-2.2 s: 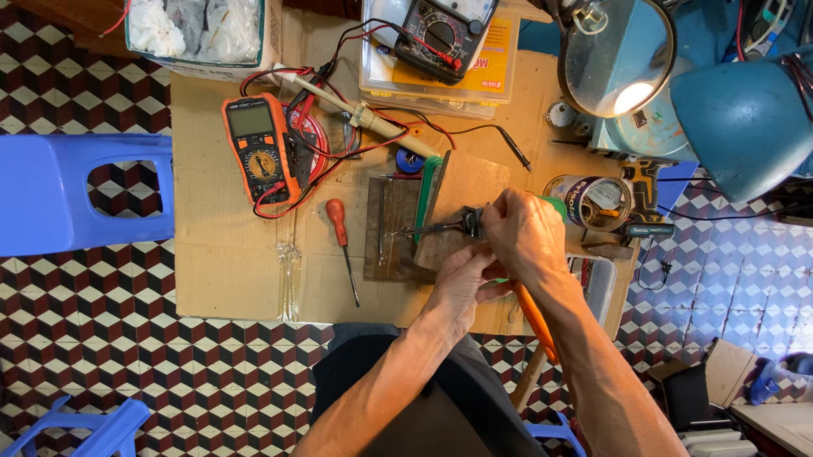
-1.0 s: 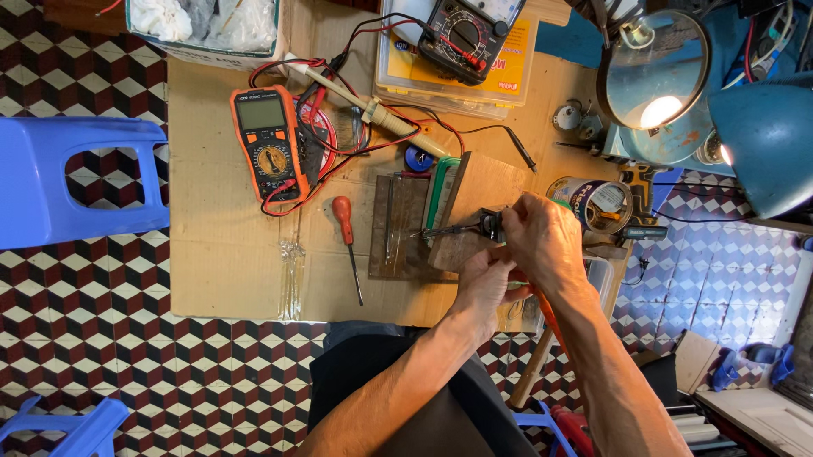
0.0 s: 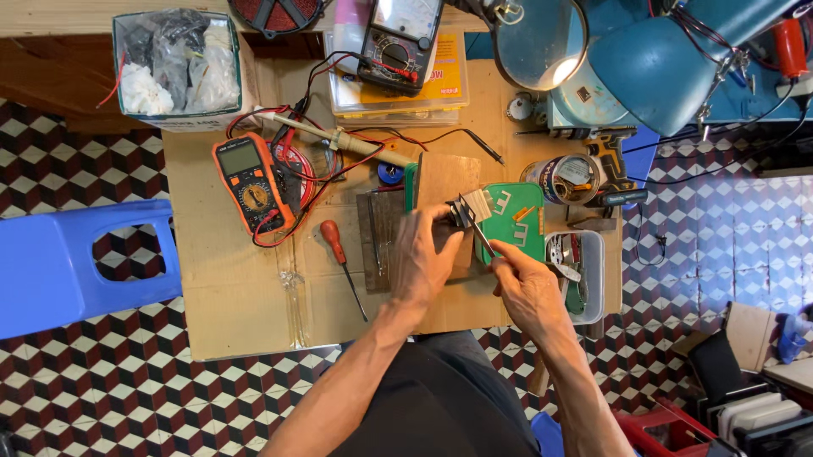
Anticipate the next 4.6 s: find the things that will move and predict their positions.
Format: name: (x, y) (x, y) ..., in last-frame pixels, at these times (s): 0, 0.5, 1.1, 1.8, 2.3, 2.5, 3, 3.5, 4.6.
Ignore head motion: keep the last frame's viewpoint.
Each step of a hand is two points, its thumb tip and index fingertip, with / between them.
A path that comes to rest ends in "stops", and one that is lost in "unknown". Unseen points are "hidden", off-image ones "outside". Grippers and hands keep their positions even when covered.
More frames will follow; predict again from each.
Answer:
orange-handled knife: (488, 245) (482, 233) (491, 236) (485, 228) (479, 224) (479, 225) (481, 233) (477, 230) (478, 227)
left hand: (462, 239)/(444, 215) (465, 226)/(455, 197) stops
right hand: (499, 261)/(492, 241) (483, 237)/(479, 218) (500, 255)/(495, 236) (492, 245)/(489, 231) (492, 243)/(492, 239) (490, 247)/(490, 240) (487, 251)/(486, 236) (484, 240)/(482, 225) (482, 236)/(480, 238)

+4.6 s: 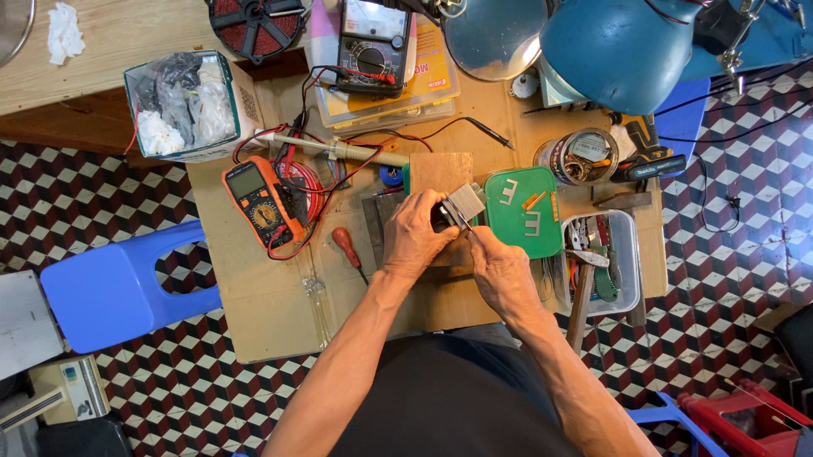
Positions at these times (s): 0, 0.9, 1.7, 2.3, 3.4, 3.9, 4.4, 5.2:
left hand: (456, 226)/(440, 201) (462, 203)/(446, 200) (458, 196)/(448, 203) (455, 231)/(444, 194) (459, 228)/(450, 197) (458, 230)/(450, 195) (458, 231)/(451, 197) (462, 213)/(447, 200)

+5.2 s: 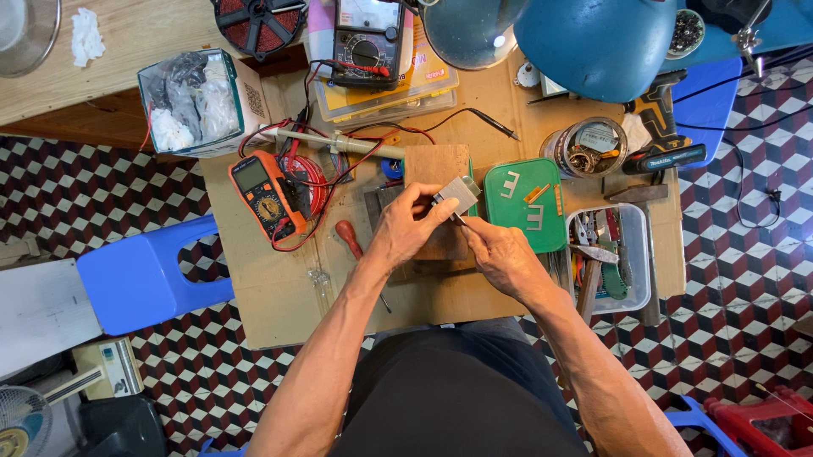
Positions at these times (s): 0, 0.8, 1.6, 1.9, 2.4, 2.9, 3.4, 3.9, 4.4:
left hand: (450, 205)/(440, 192) (448, 205)/(442, 193) (451, 223)/(437, 192) (453, 223)/(435, 192) stops

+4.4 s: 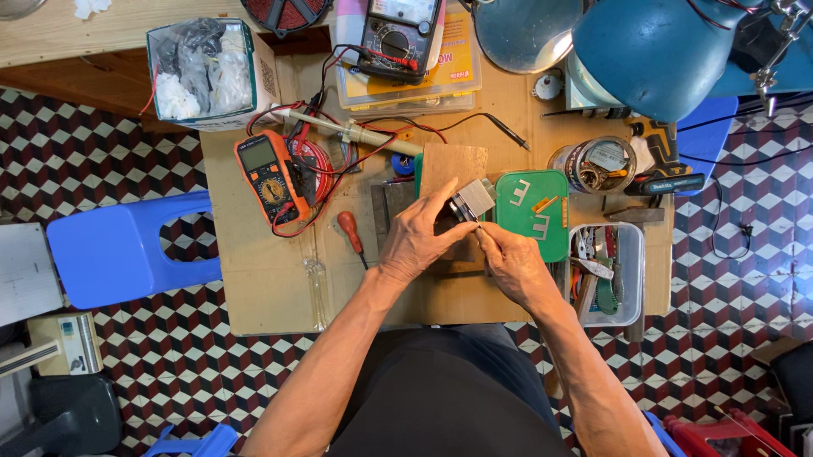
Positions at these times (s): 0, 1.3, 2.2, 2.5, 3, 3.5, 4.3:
right hand: (480, 232)/(475, 240) (479, 230)/(473, 242) (483, 240)/(490, 212) (486, 238)/(485, 205) (490, 246)/(485, 207) (490, 246)/(483, 204) (493, 231)/(498, 234)

